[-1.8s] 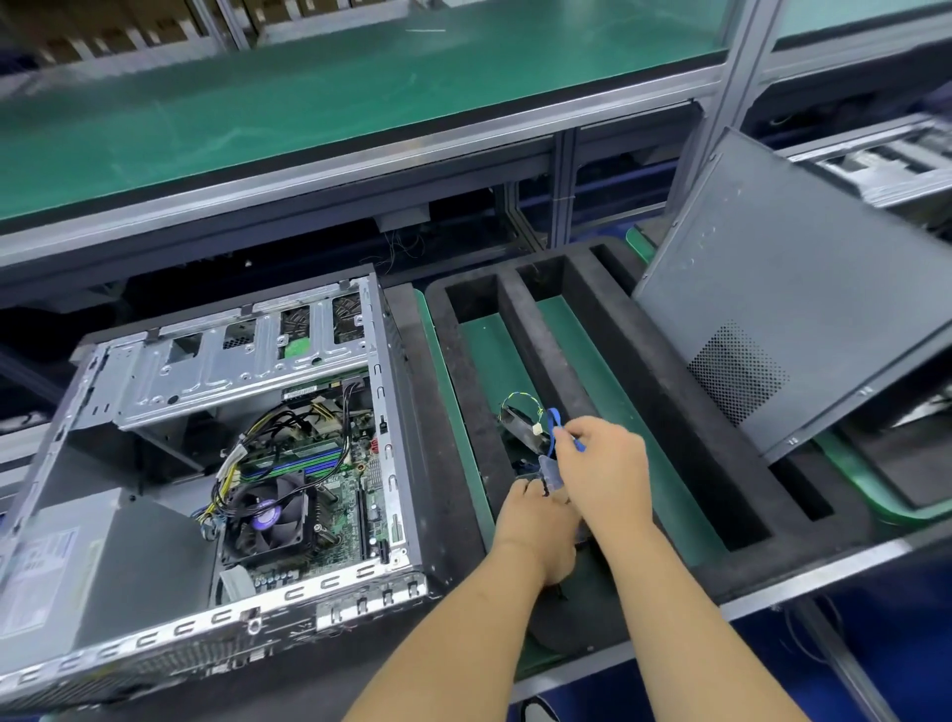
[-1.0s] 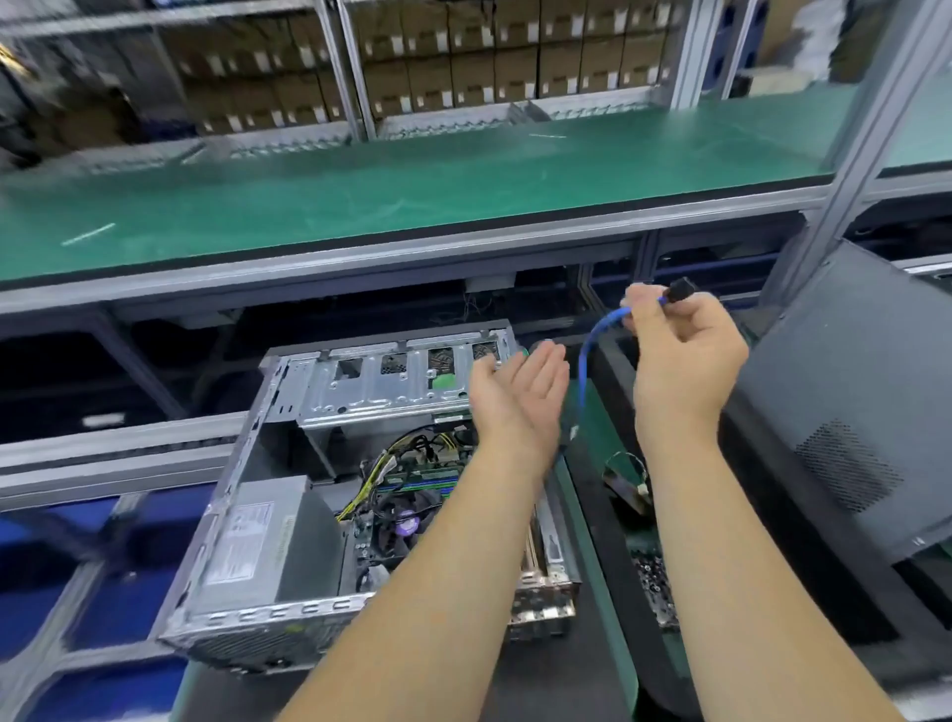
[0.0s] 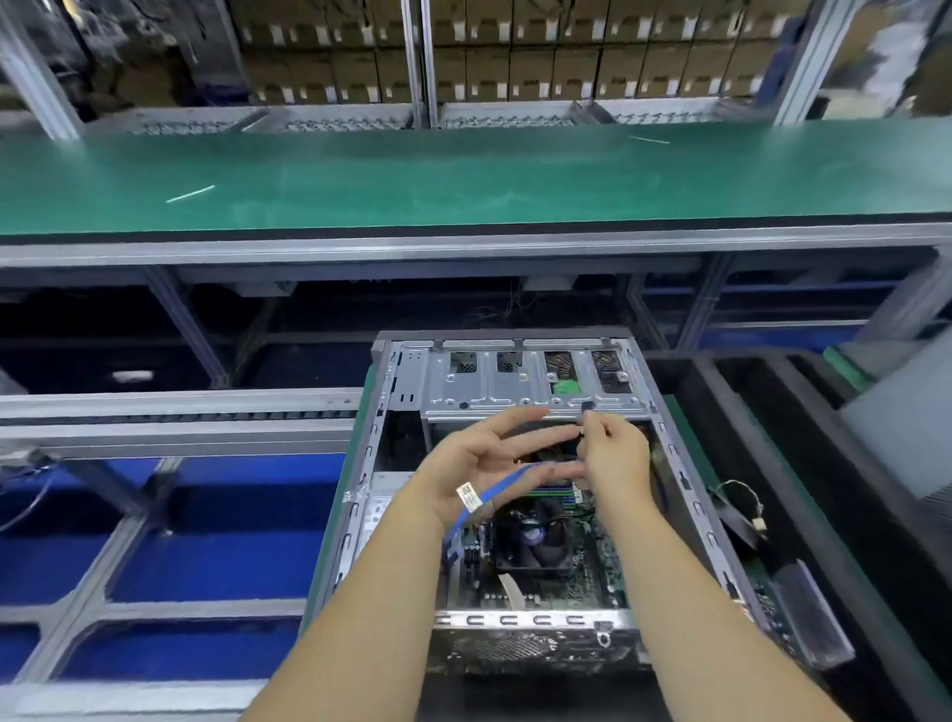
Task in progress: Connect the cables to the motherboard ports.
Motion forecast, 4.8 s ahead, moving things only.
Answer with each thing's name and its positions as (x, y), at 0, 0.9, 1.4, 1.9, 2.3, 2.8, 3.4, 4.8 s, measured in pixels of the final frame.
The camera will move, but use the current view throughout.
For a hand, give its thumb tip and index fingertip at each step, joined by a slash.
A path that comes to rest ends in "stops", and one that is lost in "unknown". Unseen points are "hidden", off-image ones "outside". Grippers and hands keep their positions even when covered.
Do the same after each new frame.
blue SATA cable: (504, 484) (574, 534) (575, 534) (581, 522) (583, 454) (617, 515) (583, 467) (590, 454)
left hand: (526, 464)/(555, 418) (549, 442)/(569, 455) (561, 450)/(569, 476) (571, 453)/(570, 485) (580, 469)/(589, 482) (557, 508)/(595, 489) (549, 466)/(566, 464) (563, 449)/(567, 445)
right hand: (591, 418)/(576, 437) (607, 450)/(587, 453) (609, 442)/(589, 446) (607, 444)/(591, 472) (601, 447)/(583, 411) (656, 426)/(660, 408) (627, 452)/(627, 451) (631, 487)/(613, 485)

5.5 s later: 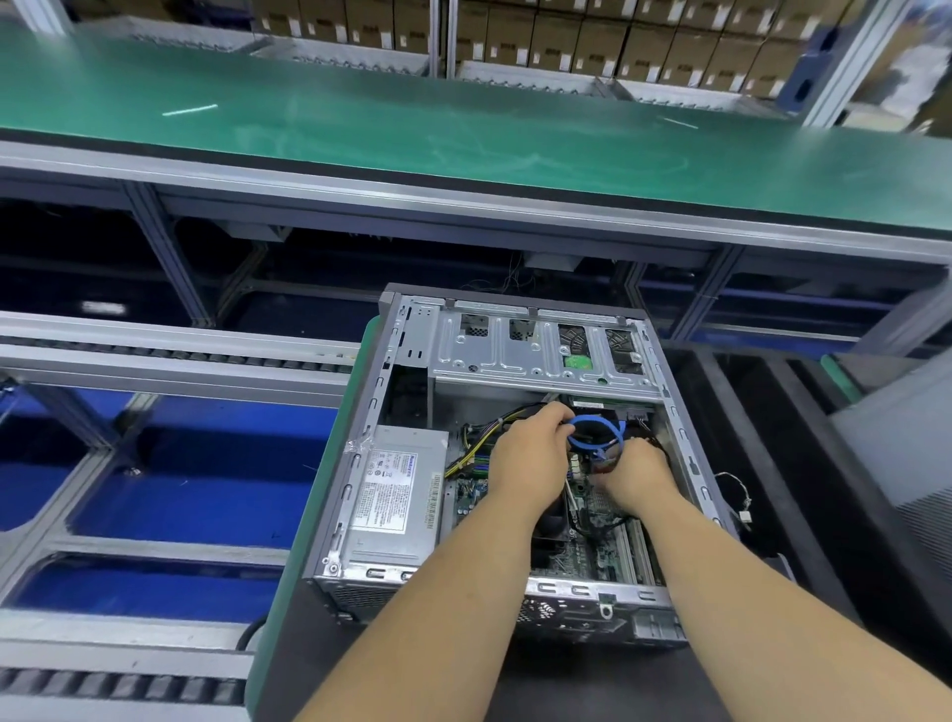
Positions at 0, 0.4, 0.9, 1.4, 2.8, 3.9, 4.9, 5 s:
right hand: (594, 482)/(607, 473) (606, 446)/(618, 465) (606, 463)/(605, 462) (622, 460)/(614, 468) (621, 468)/(609, 476) (615, 481)/(612, 479) stops

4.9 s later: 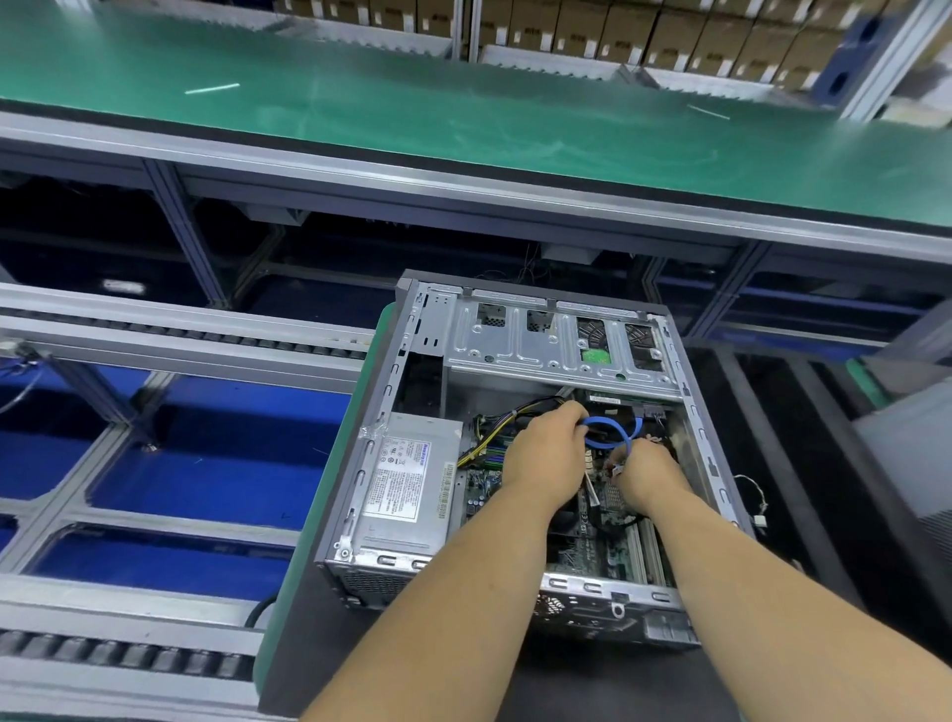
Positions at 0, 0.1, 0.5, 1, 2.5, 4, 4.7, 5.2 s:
blue SATA cable: (610, 432) (609, 432) (608, 432) (604, 437) (649, 440) stops
black case fan: hidden hidden hidden hidden hidden (667, 352) (575, 437) (591, 468)
left hand: (582, 422)/(583, 426) (581, 422)/(582, 426) (579, 424)/(580, 425) (576, 432)/(576, 428) (753, 442)/(739, 421) (657, 373)/(594, 323) (546, 402)/(562, 377) (627, 430)/(621, 433)
right hand: (629, 474)/(618, 465) (629, 474)/(619, 467) (618, 475)/(623, 472) (627, 475)/(625, 471) (748, 505)/(745, 455) (796, 361)/(775, 377) (632, 395)/(641, 371) (605, 436)/(601, 439)

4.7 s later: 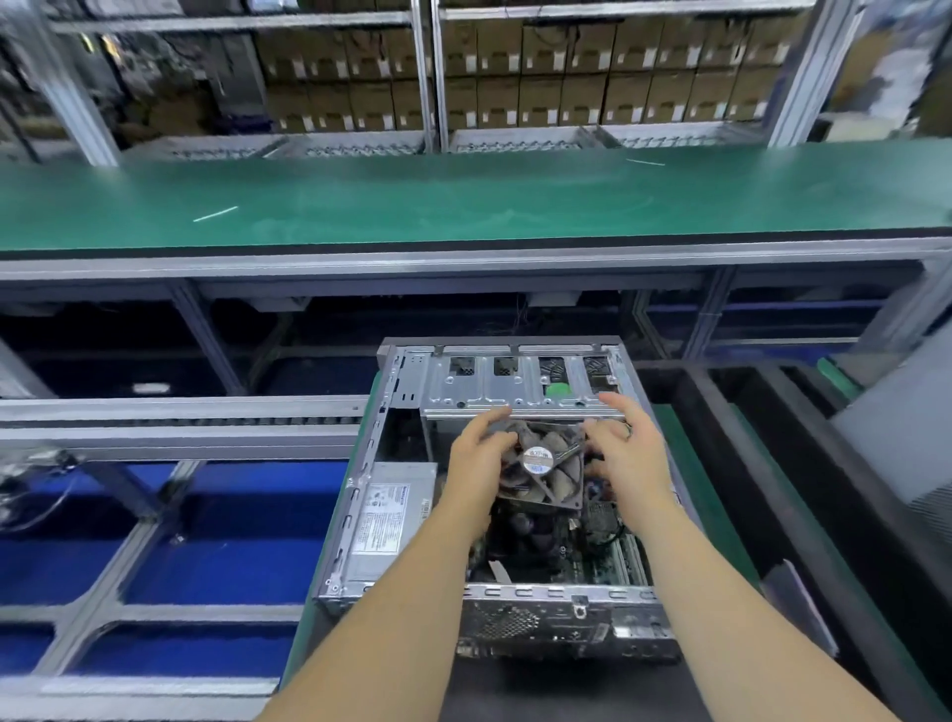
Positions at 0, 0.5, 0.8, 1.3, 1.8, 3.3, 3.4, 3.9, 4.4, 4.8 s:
black case fan: (540, 464) (557, 491) (569, 467) (524, 460) (559, 465) (543, 529) (539, 534) (545, 577) (553, 592) (566, 597)
left hand: (509, 436)/(520, 412) (577, 450)/(576, 455) (600, 494)/(600, 458) (516, 416)/(521, 431) (541, 433)/(553, 408) (573, 534)/(541, 516) (578, 538)/(551, 516) (559, 558)/(537, 564) (573, 548)/(579, 508) (578, 574)/(595, 541)
right hand: (585, 420)/(590, 397) (569, 461)/(566, 463) (580, 439)/(565, 451) (543, 456)/(567, 409) (565, 435)/(535, 437) (558, 454)/(574, 494) (573, 484)/(583, 506) (600, 551)/(596, 572) (614, 564)/(610, 566) (618, 588)/(616, 595)

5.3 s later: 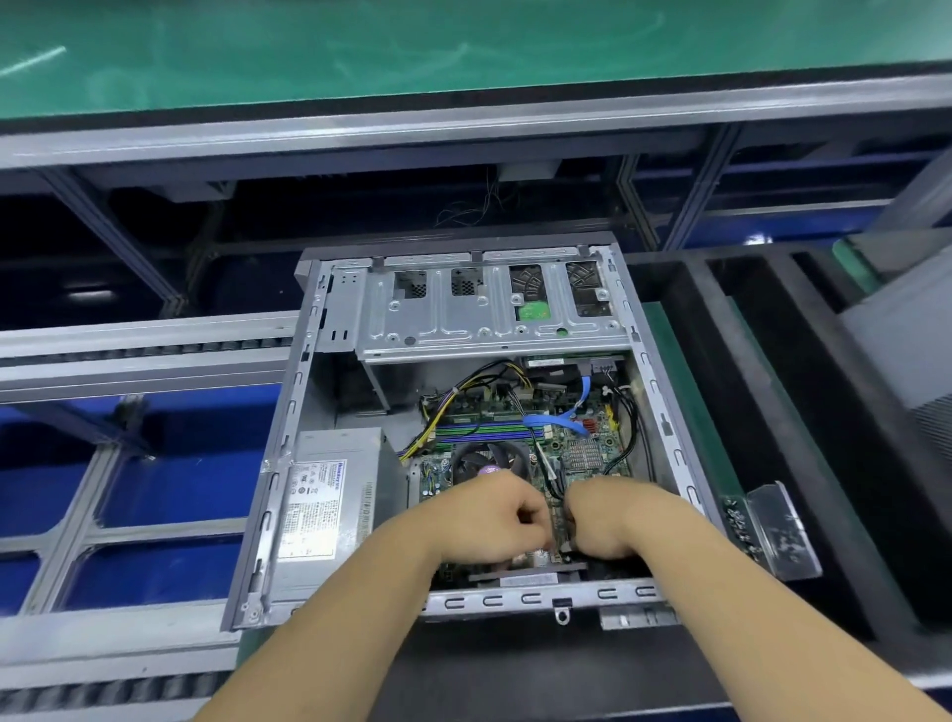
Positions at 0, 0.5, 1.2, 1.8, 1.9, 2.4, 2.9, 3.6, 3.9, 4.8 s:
black case fan: (528, 573) (520, 573) (502, 576) stops
left hand: (543, 537)/(546, 554) (572, 550)/(584, 558) (574, 563)/(554, 555) (535, 562)/(569, 468) (535, 562)/(571, 466) (534, 560)/(570, 468) stops
right hand: (587, 532)/(586, 538) (586, 533)/(581, 537) (584, 525)/(582, 529) (571, 534)/(575, 532) (569, 534)/(576, 531) (565, 537)/(576, 534) stops

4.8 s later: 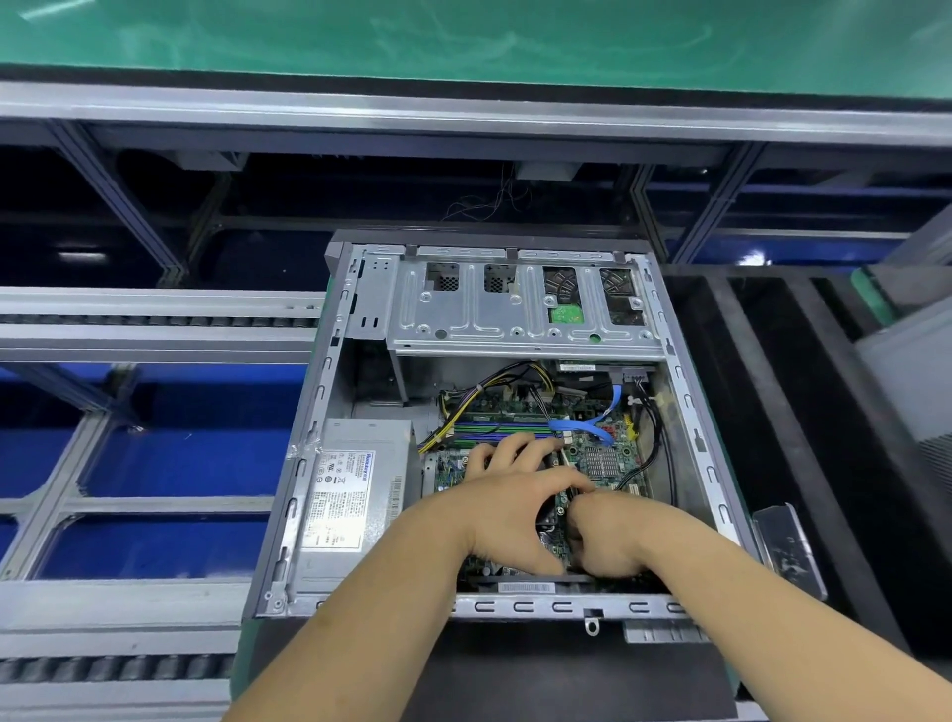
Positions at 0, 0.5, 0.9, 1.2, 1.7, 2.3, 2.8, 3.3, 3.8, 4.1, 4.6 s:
black case fan: (527, 582) (527, 582) (527, 582) (527, 582) (527, 582) (537, 579) (555, 586) hidden hidden hidden hidden
open desktop computer case: (500, 435) (500, 435) (500, 435) (500, 435) (500, 435) (500, 435) (500, 435) (505, 445) (528, 386) stops
left hand: (555, 564)/(596, 482) (555, 564)/(597, 482) (555, 565)/(592, 484) (557, 565)/(590, 487) (559, 564)/(598, 485) (561, 552)/(593, 482) (555, 464)/(558, 480) (552, 502)/(530, 532) (584, 424)/(561, 454) (588, 414)/(552, 462) (576, 411)/(551, 453)
right hand: (584, 551)/(593, 557) (588, 550)/(591, 551) (589, 551)/(592, 550) (589, 553)/(587, 551) (592, 556)/(588, 556) (583, 549)/(587, 544) (548, 530)/(576, 564) (576, 534)/(612, 574) (601, 454)/(621, 480) (600, 428)/(617, 473) (593, 424)/(615, 474)

